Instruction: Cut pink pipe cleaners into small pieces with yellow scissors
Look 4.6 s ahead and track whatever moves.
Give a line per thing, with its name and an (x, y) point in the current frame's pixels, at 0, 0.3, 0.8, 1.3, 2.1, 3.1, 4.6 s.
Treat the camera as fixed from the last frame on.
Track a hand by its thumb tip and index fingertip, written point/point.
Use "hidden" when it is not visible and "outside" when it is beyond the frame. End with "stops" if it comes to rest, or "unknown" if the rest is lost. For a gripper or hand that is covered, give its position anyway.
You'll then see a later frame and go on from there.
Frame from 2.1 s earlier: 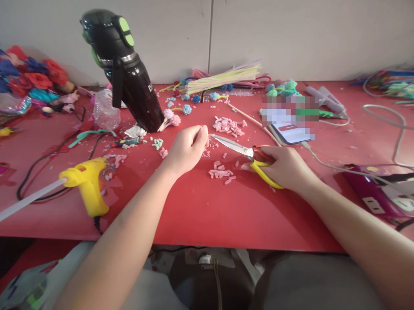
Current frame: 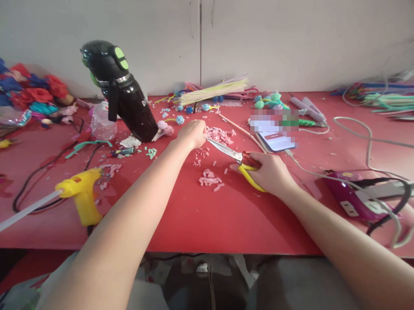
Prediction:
small pink pipe cleaner piece: hidden hidden hidden hidden (183, 170) (191, 151) (197, 152)
left hand: (202, 138)/(204, 136) (200, 133)/(202, 130) (199, 131)/(201, 134) (191, 123)/(190, 125) (185, 169)/(186, 170) (198, 149)/(190, 157) (198, 151)/(194, 158)
right hand: (226, 165)/(259, 168) (227, 165)/(259, 168) (227, 165)/(259, 168) (227, 166)/(255, 171) (228, 169)/(258, 171) (228, 173)/(256, 172) (225, 175)/(259, 171)

